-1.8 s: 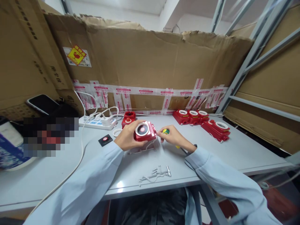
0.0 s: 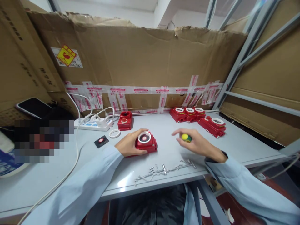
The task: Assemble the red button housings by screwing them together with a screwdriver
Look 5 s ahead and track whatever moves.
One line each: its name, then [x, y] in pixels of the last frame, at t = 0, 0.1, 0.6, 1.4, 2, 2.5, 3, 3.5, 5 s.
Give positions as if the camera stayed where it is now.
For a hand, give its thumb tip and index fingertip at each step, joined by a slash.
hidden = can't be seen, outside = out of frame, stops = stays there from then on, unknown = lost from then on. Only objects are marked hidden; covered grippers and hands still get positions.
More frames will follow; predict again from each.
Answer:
green and yellow screwdriver: [186, 138] [185, 132] [165, 132] [157, 131] [157, 131] [161, 130] [159, 130] [160, 131] [155, 129]
right hand: [178, 140]/[174, 137] [177, 124]/[173, 123] [166, 112]/[166, 113] [151, 123]/[154, 120] [146, 121]/[158, 120] [156, 120]/[154, 114] [157, 125]/[147, 111] [157, 132]/[150, 121] [154, 127]/[149, 118]

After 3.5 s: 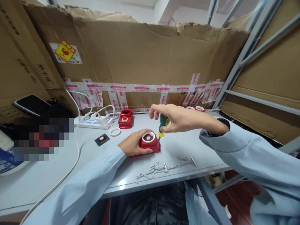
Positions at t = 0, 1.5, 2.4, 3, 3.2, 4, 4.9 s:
green and yellow screwdriver: [162, 129] [157, 127] [172, 119] [161, 141] [161, 142] [162, 141] [166, 118]
right hand: [158, 130]/[151, 119] [155, 125]/[151, 116] [162, 126]/[163, 123] [158, 145]/[159, 145] [158, 145]/[159, 144] [160, 143]/[158, 142] [165, 97]/[169, 108]

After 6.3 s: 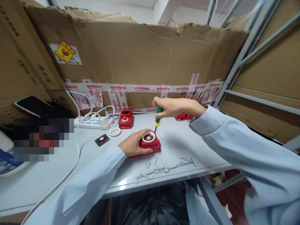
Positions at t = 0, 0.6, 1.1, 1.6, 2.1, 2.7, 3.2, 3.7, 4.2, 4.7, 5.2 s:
green and yellow screwdriver: [158, 119] [156, 119] [155, 118] [157, 118] [156, 118] [158, 117] [157, 116] [157, 117] [157, 116] [158, 116] [160, 110]
right hand: [155, 118]/[155, 110] [153, 113]/[150, 109] [156, 117]/[149, 113] [150, 113]/[152, 111] [156, 119]/[150, 111] [157, 115]/[150, 105] [155, 113]/[153, 104] [156, 118]/[153, 106] [155, 113]/[155, 103] [156, 116]/[155, 103] [158, 107]/[155, 95]

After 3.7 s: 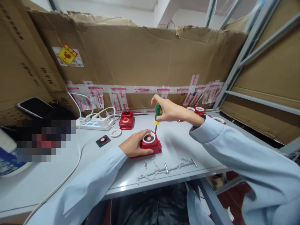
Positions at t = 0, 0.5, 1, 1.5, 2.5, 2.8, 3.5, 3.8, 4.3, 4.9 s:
green and yellow screwdriver: [157, 117] [158, 117] [158, 117] [160, 111] [159, 131] [159, 131] [159, 132] [170, 134] [169, 135] [161, 132]
right hand: [156, 119]/[153, 107] [155, 114]/[155, 104] [156, 117]/[155, 104] [158, 108]/[156, 96] [157, 135]/[154, 134] stops

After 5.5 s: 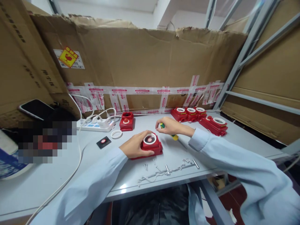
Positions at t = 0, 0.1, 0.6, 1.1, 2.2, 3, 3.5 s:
green and yellow screwdriver: [171, 133] [171, 130] [162, 118] [160, 118] [158, 119] [155, 120] [168, 116]
right hand: [158, 129]/[157, 129] [158, 120]/[156, 121] [161, 99]/[158, 100] [153, 105]/[160, 106] [157, 120]/[153, 110] [156, 119]/[153, 110] [165, 120]/[162, 116]

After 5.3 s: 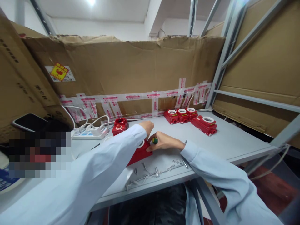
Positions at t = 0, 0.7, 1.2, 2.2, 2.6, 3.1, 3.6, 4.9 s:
red button housing with white ring: [141, 152] [143, 152] [142, 151] [137, 146] [137, 147] [137, 148] [140, 145] [148, 144]
green and yellow screwdriver: [155, 141] [155, 140] [155, 140] [155, 140] [155, 141] [155, 141] [155, 141] [152, 133]
left hand: [144, 140]/[149, 137] [148, 138]/[153, 130] unknown
right hand: [150, 152]/[150, 146] [150, 152]/[149, 143] [150, 152]/[149, 143] [149, 152]/[147, 141] [148, 152]/[148, 141] [148, 152]/[147, 141] [148, 152]/[147, 141] [150, 112]/[155, 120]

